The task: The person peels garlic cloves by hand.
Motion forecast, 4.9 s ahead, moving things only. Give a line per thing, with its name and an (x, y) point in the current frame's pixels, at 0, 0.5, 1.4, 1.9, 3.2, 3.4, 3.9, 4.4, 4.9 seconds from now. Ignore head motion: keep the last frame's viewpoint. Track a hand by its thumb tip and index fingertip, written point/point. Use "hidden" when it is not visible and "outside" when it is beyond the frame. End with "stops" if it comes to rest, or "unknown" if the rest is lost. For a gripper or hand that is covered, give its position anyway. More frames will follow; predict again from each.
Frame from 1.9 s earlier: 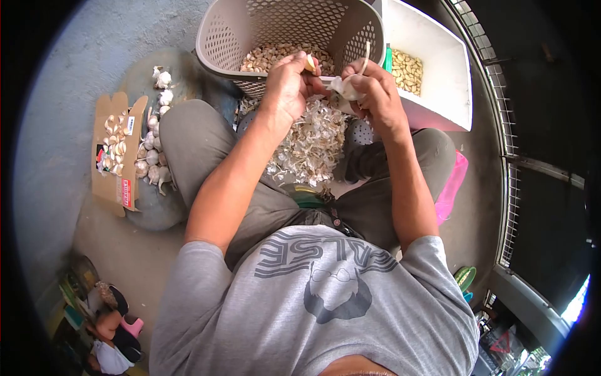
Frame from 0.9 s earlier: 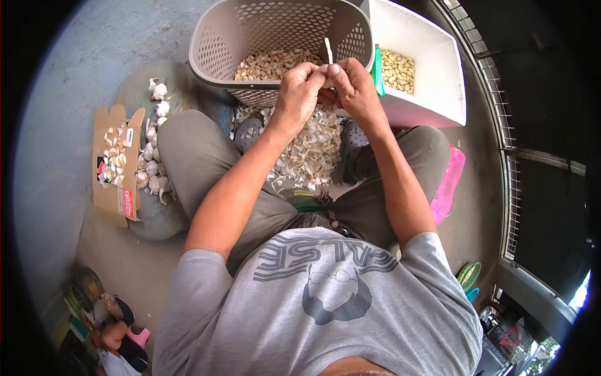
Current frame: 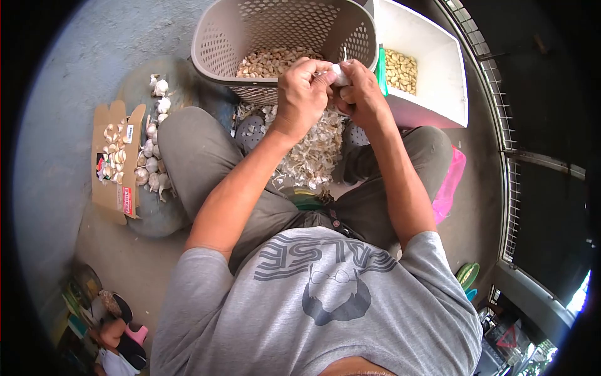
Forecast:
garlic bulb: (338, 76) (333, 71) (340, 79) (351, 79) (318, 79) (315, 80) (310, 91) (313, 76) (321, 78)
left hand: (332, 72)/(333, 70) (324, 61)/(329, 61) (344, 86)/(337, 74) (325, 114)/(332, 109) (305, 51)/(318, 84) (303, 51)/(315, 84) (301, 60)/(314, 79) (308, 52)/(319, 69) (314, 54)/(328, 73)
right hand: (345, 60)/(336, 73) (345, 64)/(335, 72) (345, 69)/(347, 81) (346, 74)/(358, 82) (323, 71)/(328, 81) (318, 69)/(325, 83) (321, 72)/(320, 88) (325, 85)/(328, 68) (332, 66)/(329, 75)

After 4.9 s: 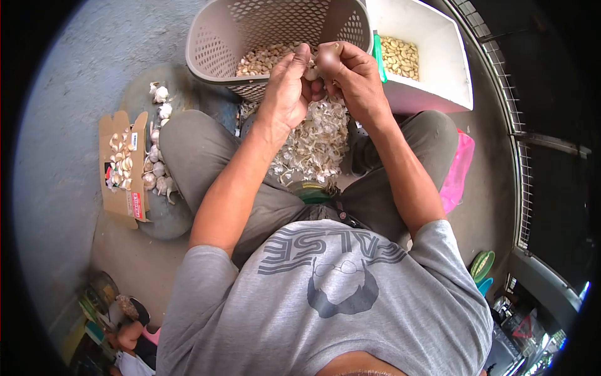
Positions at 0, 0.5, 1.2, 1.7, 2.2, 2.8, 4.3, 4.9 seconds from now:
garlic bulb: (311, 69) (296, 67) (295, 50) (292, 51) (293, 57) (292, 53) (287, 58) (284, 57)
left hand: (301, 45)/(318, 63) (290, 46)/(304, 55) (290, 33)/(296, 36) (284, 37)/(292, 39) (287, 39)/(295, 42) (288, 36)/(295, 41) (302, 56)/(297, 52) (300, 54)/(295, 51)
right hand: (320, 56)/(318, 65) (339, 46)/(332, 64) (349, 22)/(341, 31) (320, 44)/(319, 49) (313, 52)/(313, 55) (314, 50)/(307, 50) (303, 71)/(306, 70) (336, 38)/(329, 32)

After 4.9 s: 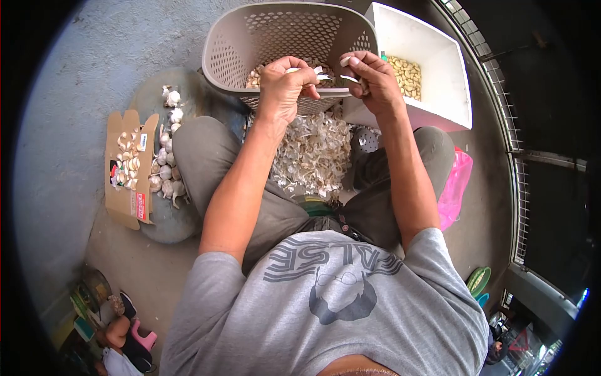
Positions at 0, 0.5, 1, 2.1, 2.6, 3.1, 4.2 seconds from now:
garlic bulb: (300, 73) (307, 76) (314, 84) (317, 84) (317, 104) (312, 94) (322, 93)
left hand: (316, 72)/(311, 69) (325, 77)/(319, 75) (318, 63)/(319, 69) (318, 60)/(318, 76) (327, 79)/(325, 92) (316, 65)/(323, 85) (314, 63)/(328, 83)
right hand: (349, 59)/(343, 52) (336, 78)/(330, 81) (328, 83)/(330, 84) (311, 90)/(317, 91) (318, 111)/(327, 109) (331, 124)/(325, 118) (334, 77)/(336, 89)

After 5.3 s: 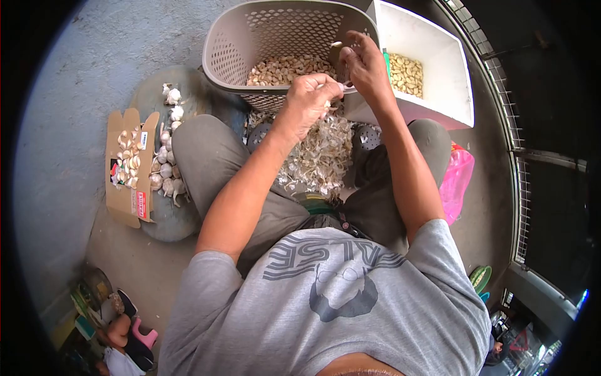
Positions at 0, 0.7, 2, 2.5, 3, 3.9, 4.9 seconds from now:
garlic bulb: (324, 97) (311, 84) (319, 81) (314, 77) (316, 81) (319, 81) (310, 80)
left hand: (339, 85)/(339, 95) (297, 52)/(321, 75) (310, 56)/(325, 72) (308, 54)/(317, 71) (321, 67)/(323, 78) (327, 79)/(326, 85) (305, 49)/(323, 66)
right hand: (345, 47)/(342, 45) (341, 103)/(342, 99) (323, 67)/(327, 72) (330, 59)/(324, 72) (329, 62)/(327, 69) (335, 64)/(339, 71) (331, 89)/(335, 91)

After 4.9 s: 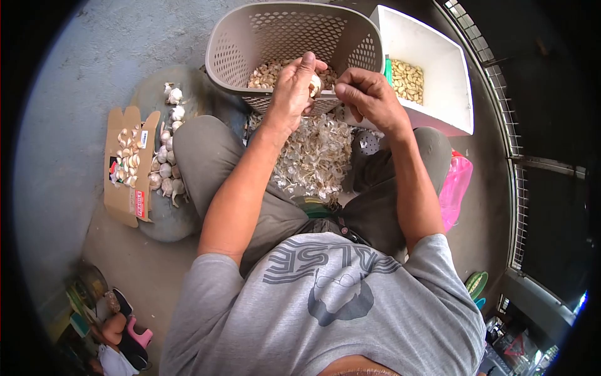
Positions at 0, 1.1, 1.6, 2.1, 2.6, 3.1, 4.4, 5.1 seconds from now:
garlic bulb: (314, 85) (324, 90) (322, 82) (322, 76) (320, 75) (324, 79) (321, 75) (312, 75)
left hand: (310, 53)/(326, 71) (321, 66)/(330, 94) (317, 60)/(325, 65) (315, 64)/(324, 75) (321, 62)/(325, 75) (322, 65)/(328, 78) (323, 57)/(314, 63) (327, 67)/(325, 72)
right hand: (334, 94)/(338, 97) (332, 86)/(332, 80) (329, 77)/(327, 75) (334, 60)/(333, 70) (331, 66)/(327, 70) (332, 75)/(328, 70) (327, 72)/(323, 68) (343, 63)/(338, 67)

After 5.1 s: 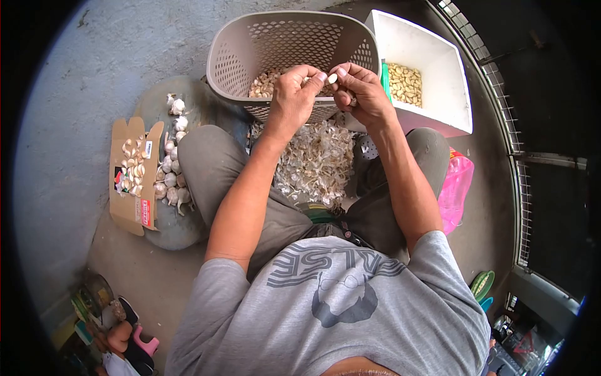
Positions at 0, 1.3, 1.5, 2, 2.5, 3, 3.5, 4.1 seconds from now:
left hand: (325, 74)/(323, 80) (300, 63)/(311, 67) (299, 63)/(313, 64) (317, 69)/(324, 78) (308, 66)/(318, 74) (303, 65)/(317, 74) (304, 66)/(316, 70) (309, 66)/(320, 72)
right hand: (340, 70)/(335, 74) (341, 59)/(336, 58) (319, 77)/(323, 65) (320, 78)/(324, 80) (324, 73)/(324, 79) (333, 76)/(326, 82) (316, 84)/(317, 89) (322, 82)/(322, 88)

